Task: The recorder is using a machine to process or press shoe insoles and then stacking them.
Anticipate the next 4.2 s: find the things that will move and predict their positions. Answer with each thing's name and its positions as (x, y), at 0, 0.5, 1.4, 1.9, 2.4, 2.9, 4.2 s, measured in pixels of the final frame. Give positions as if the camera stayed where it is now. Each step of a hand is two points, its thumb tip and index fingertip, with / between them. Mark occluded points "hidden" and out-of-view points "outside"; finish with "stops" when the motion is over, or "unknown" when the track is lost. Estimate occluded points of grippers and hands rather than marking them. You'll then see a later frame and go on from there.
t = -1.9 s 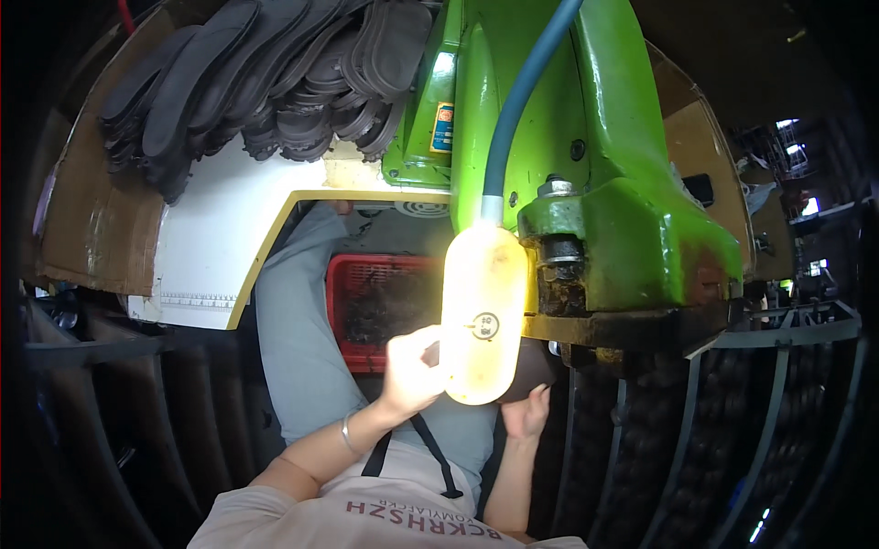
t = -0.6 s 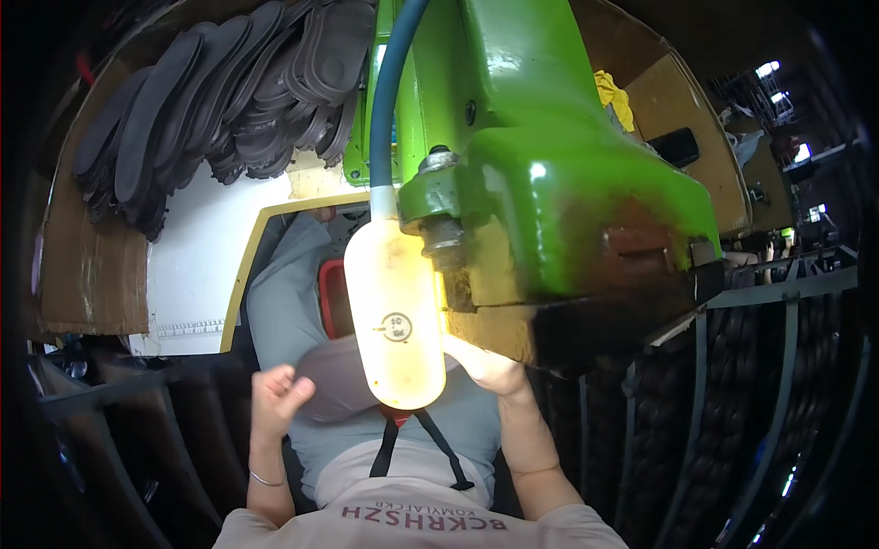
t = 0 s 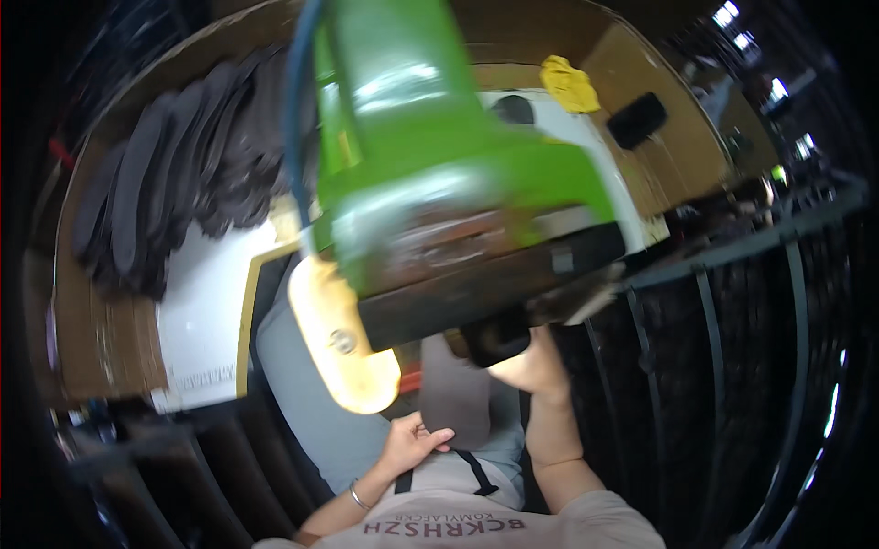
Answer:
dark brown shoe sole: (455, 382) (476, 124) (473, 121) hidden hidden hidden hidden
dark brown shoe sole: (139, 181) (139, 181) (139, 181) (139, 181) (259, 337) (456, 376) (390, 386)
left hand: (445, 428)/(446, 416) (384, 379)/(388, 376) (386, 378)/(390, 375) (202, 203)/(186, 189) (233, 396)/(225, 386) (448, 354)/(435, 328) (328, 418)/(329, 397)
right hand: (473, 327)/(488, 313) (464, 167)/(457, 173) (462, 163)/(450, 183) (512, 191)/(487, 202) (449, 303)/(415, 319) (464, 422)/(463, 390) (483, 338)/(487, 306)

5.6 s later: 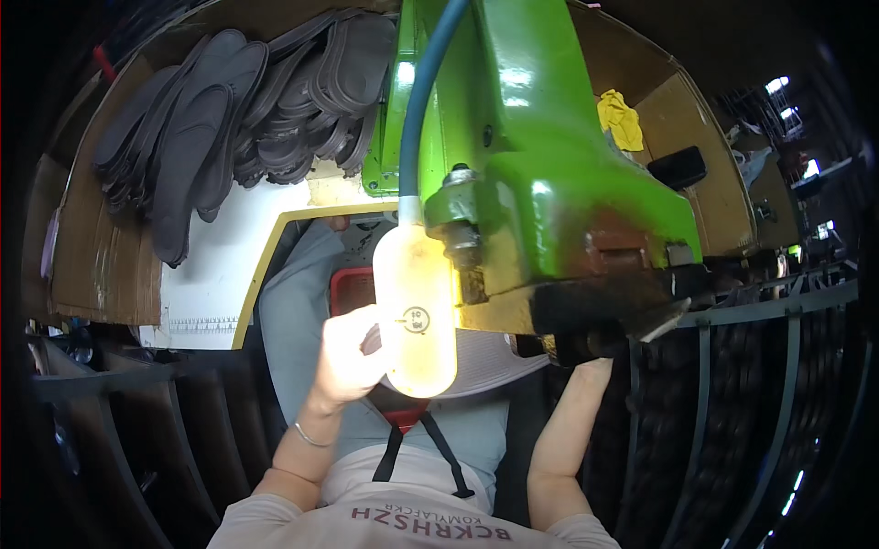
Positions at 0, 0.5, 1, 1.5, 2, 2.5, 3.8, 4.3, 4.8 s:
dark brown shoe sole: (474, 357) (366, 371) (447, 387) (618, 190) hidden hidden (499, 159) stops
dark brown shoe sole: (188, 172) (188, 172) (188, 172) (237, 301) (249, 349) (191, 268) stops
dark brown shoe sole: (233, 110) (233, 110) (233, 110) (233, 110) (233, 110) hidden hidden hidden (632, 271)
left hand: (404, 346)/(405, 321) (296, 362)/(285, 361) (435, 426)/(426, 403) (234, 340)/(207, 291) (224, 358)/(221, 344) (185, 301)/(186, 263) (397, 320)/(395, 311) (401, 314)/(403, 304) (408, 335)/(415, 309)
right hand: (596, 304)/(588, 280) (455, 343)/(466, 319) (434, 349)/(468, 306) (620, 249)/(633, 239) (459, 283)/(457, 265) (352, 343)/(351, 338) (527, 348)/(543, 340) (526, 343)/(542, 336) (517, 349)/(532, 345)

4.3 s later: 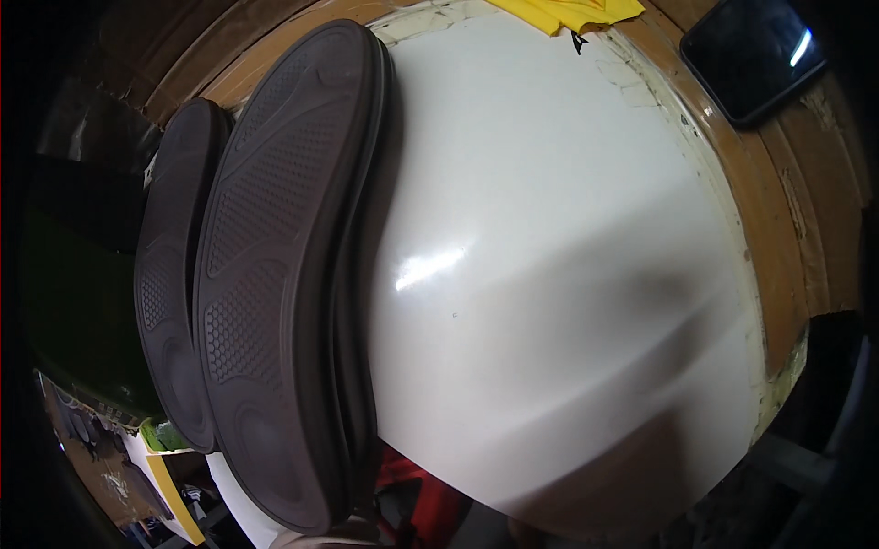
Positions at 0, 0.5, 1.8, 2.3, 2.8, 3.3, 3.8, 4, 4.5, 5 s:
dark brown shoe sole: hidden (533, 494) hidden hidden hidden hidden hidden hidden outside outside
left hand: (400, 395)/(401, 377) (404, 430)/(401, 399) outside outside outside outside outside outside outside outside
right hand: (511, 486)/(540, 465) (512, 473)/(539, 457) outside outside outside outside outside outside outside outside

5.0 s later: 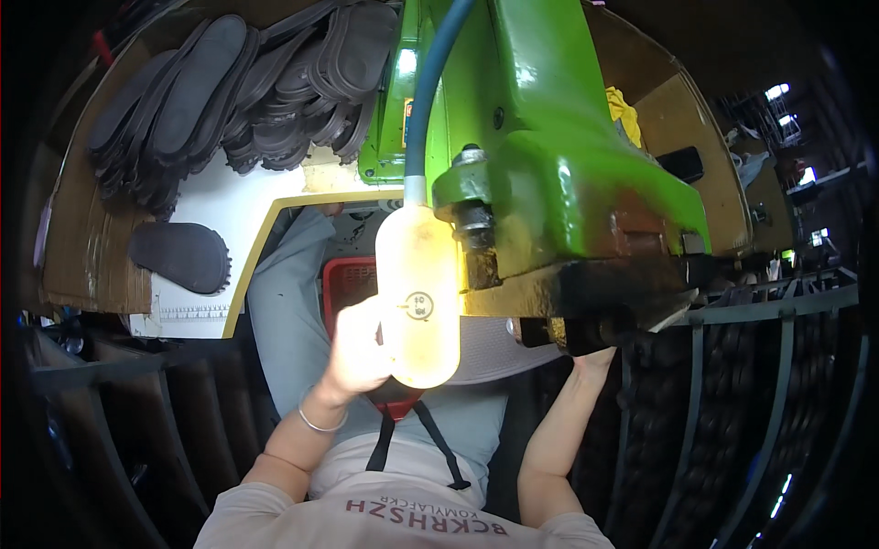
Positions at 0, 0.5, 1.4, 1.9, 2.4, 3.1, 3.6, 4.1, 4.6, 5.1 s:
dark brown shoe sole: (180, 255) (180, 255) (180, 255) (213, 256) (456, 369) (474, 386) (459, 340) (412, 382) (442, 388) (513, 363)
dark brown shoe sole: (481, 351) (365, 347) (613, 216) (567, 155) hidden hidden hidden hidden hidden hidden
left hand: (419, 338)/(415, 308) (283, 330)/(279, 314) (235, 278)/(205, 245) (249, 313)/(246, 283) (413, 399)/(414, 366) (432, 356)/(427, 348) (385, 344)/(387, 324) (354, 411)/(362, 388) (418, 358)/(417, 334) (447, 357)/(438, 318)
right hand: (598, 307)/(597, 280) (466, 330)/(471, 308) (666, 271)/(676, 263) (465, 272)/(471, 264) (456, 397)/(455, 364) (485, 444)/(489, 405) (555, 344)/(570, 308) (469, 332)/(480, 302) (433, 455)/(431, 427) (600, 353)/(605, 335)

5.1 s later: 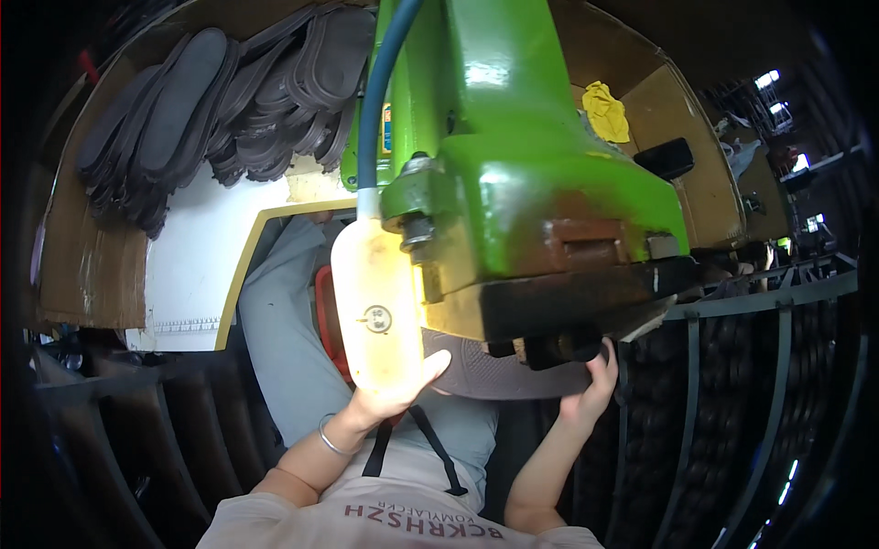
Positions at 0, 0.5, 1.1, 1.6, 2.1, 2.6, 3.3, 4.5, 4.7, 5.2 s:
dark brown shoe sole: (497, 368) (369, 343) (411, 394) (677, 253) (566, 148) (566, 137) stops
dark brown shoe sole: (341, 52) (341, 52) (341, 52) (341, 52) (323, 82) (402, 378) (476, 375) (423, 387) (425, 388) (500, 378)
left hand: (435, 362)/(424, 324) (306, 338)/(308, 313) (395, 433)/(389, 417) (334, 234)/(332, 223) (271, 115)/(258, 123) (358, 341)/(344, 313) (432, 362)/(427, 331) (408, 349)/(418, 332) (398, 357)/(403, 339) (435, 356)/(428, 326)
right hand: (592, 352)/(597, 333) (507, 320)/(519, 288) (422, 334)/(432, 315) (668, 258)/(687, 247) (554, 181)/(581, 180) (409, 410)/(404, 376) (509, 423)/(522, 381) (446, 355)/(457, 330) (414, 444)/(413, 419) (579, 382)/(585, 365)

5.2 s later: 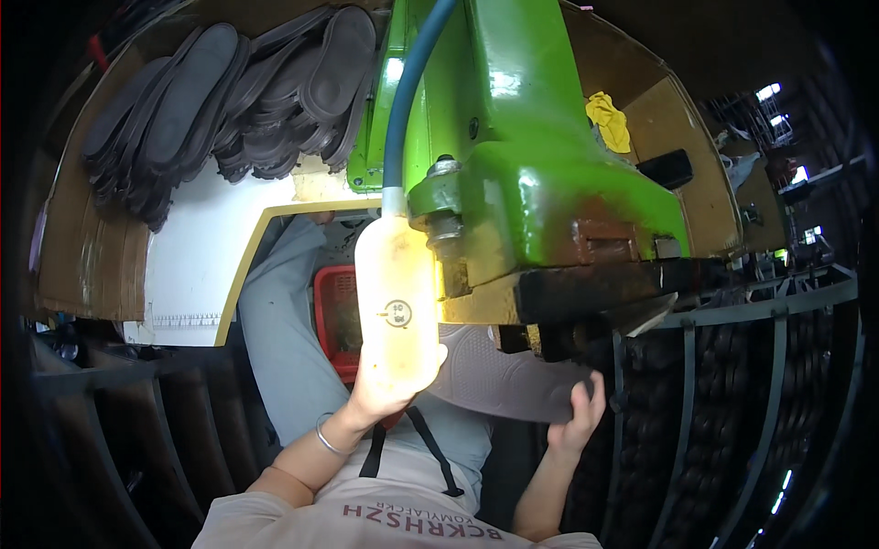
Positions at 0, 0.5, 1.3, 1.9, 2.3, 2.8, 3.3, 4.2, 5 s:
dark brown shoe sole: (501, 379) (380, 336) (435, 389) (624, 232) (615, 214) hidden hidden hidden hidden
dark brown shoe sole: (339, 62) (339, 62) (339, 62) (290, 68) (296, 339) (443, 379) (479, 357) (382, 385) (477, 388)
left hand: (437, 357)/(430, 328) (309, 320)/(306, 300) (409, 436)/(404, 420) (299, 104)/(280, 88) (280, 338)/(267, 316) (448, 345)/(443, 319) (428, 363)/(422, 334) (333, 415)/(340, 396) (427, 371)/(423, 345)
right hand: (577, 387)/(582, 370) (504, 334)/(509, 308) (436, 347)/(458, 313) (609, 258)/(627, 264) (458, 353)/(474, 308) (423, 431)/(423, 405) (586, 344)/(582, 319) (434, 335)/(451, 298) (515, 435)/(510, 415)

